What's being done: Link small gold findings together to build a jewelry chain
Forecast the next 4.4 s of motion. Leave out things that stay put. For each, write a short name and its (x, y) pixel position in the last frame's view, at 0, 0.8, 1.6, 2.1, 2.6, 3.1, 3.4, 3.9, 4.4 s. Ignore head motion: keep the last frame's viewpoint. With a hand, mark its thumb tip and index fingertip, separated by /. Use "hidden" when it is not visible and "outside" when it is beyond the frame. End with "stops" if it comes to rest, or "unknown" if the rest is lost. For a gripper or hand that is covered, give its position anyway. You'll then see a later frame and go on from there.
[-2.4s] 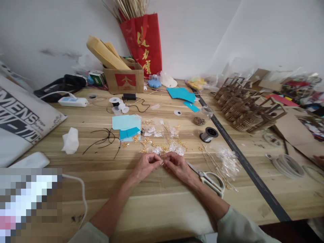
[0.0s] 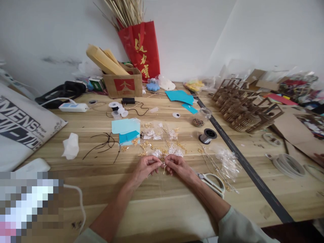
right hand: (165, 161)/(166, 165) (164, 161)/(166, 165) (164, 161)/(166, 167) (164, 161)/(166, 167) (164, 161)/(167, 168) (164, 161)/(167, 169) (164, 160)/(167, 169) (162, 166)/(165, 168) (165, 175)/(169, 175)

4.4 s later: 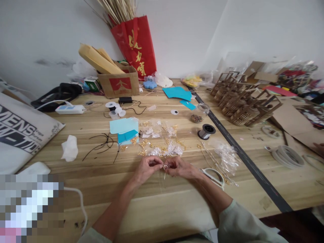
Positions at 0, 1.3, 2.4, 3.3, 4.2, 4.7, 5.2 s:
small gold chain with toggle clasp: (165, 167) (164, 162) (163, 162) (163, 164) (162, 160) stops
left hand: (164, 167)/(163, 166) (162, 164)/(161, 162) (162, 163)/(162, 161) (162, 162)/(162, 163) (163, 161)/(160, 161) stops
right hand: (164, 172)/(168, 172) (163, 166)/(162, 165) (165, 163)/(163, 164) (166, 163)/(165, 164) (169, 158)/(167, 152) (167, 158)/(166, 156) (166, 160)/(163, 162)

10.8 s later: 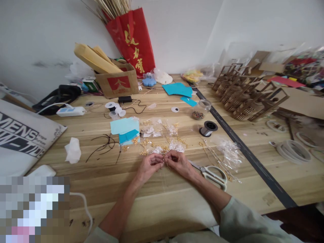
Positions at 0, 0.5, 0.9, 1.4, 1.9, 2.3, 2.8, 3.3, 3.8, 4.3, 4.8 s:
small gold chain with toggle clasp: (165, 160) (164, 161) (164, 161) (165, 161) (166, 164) stops
left hand: (166, 165)/(164, 160) (165, 164)/(162, 164) (166, 163)/(163, 162) (165, 161)/(163, 163) (164, 159)/(161, 163) (163, 158)/(161, 163) (165, 161)/(162, 162) stops

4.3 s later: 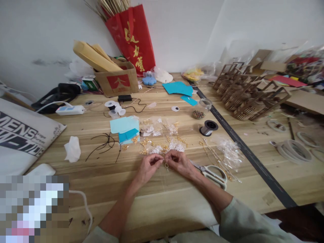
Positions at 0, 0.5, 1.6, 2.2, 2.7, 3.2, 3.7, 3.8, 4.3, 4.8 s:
right hand: (165, 160)/(166, 163) (165, 159)/(167, 162) (165, 160)/(165, 161) (163, 160)/(163, 161) (164, 159)/(165, 162) (165, 159)/(163, 159) (164, 159)/(165, 162) (164, 159)/(165, 162) (164, 159)/(165, 162) (169, 152)/(166, 160)

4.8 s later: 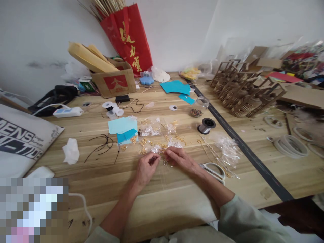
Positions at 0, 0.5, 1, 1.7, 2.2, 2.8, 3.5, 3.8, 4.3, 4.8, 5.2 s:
small gold chain with toggle clasp: (165, 162) (165, 162) (165, 162) (164, 162) (164, 161) (163, 163) (162, 162) (160, 160) (161, 160) (160, 157) (161, 157)
right hand: (167, 151)/(165, 159) (171, 158)/(167, 160) (168, 158)/(165, 159) (166, 159)/(164, 161) (165, 157)/(165, 160) (162, 161)/(163, 163) (166, 153)/(167, 152) (160, 161)/(161, 157) (160, 159)/(161, 159) (162, 156)/(164, 159) (162, 156)/(164, 159)

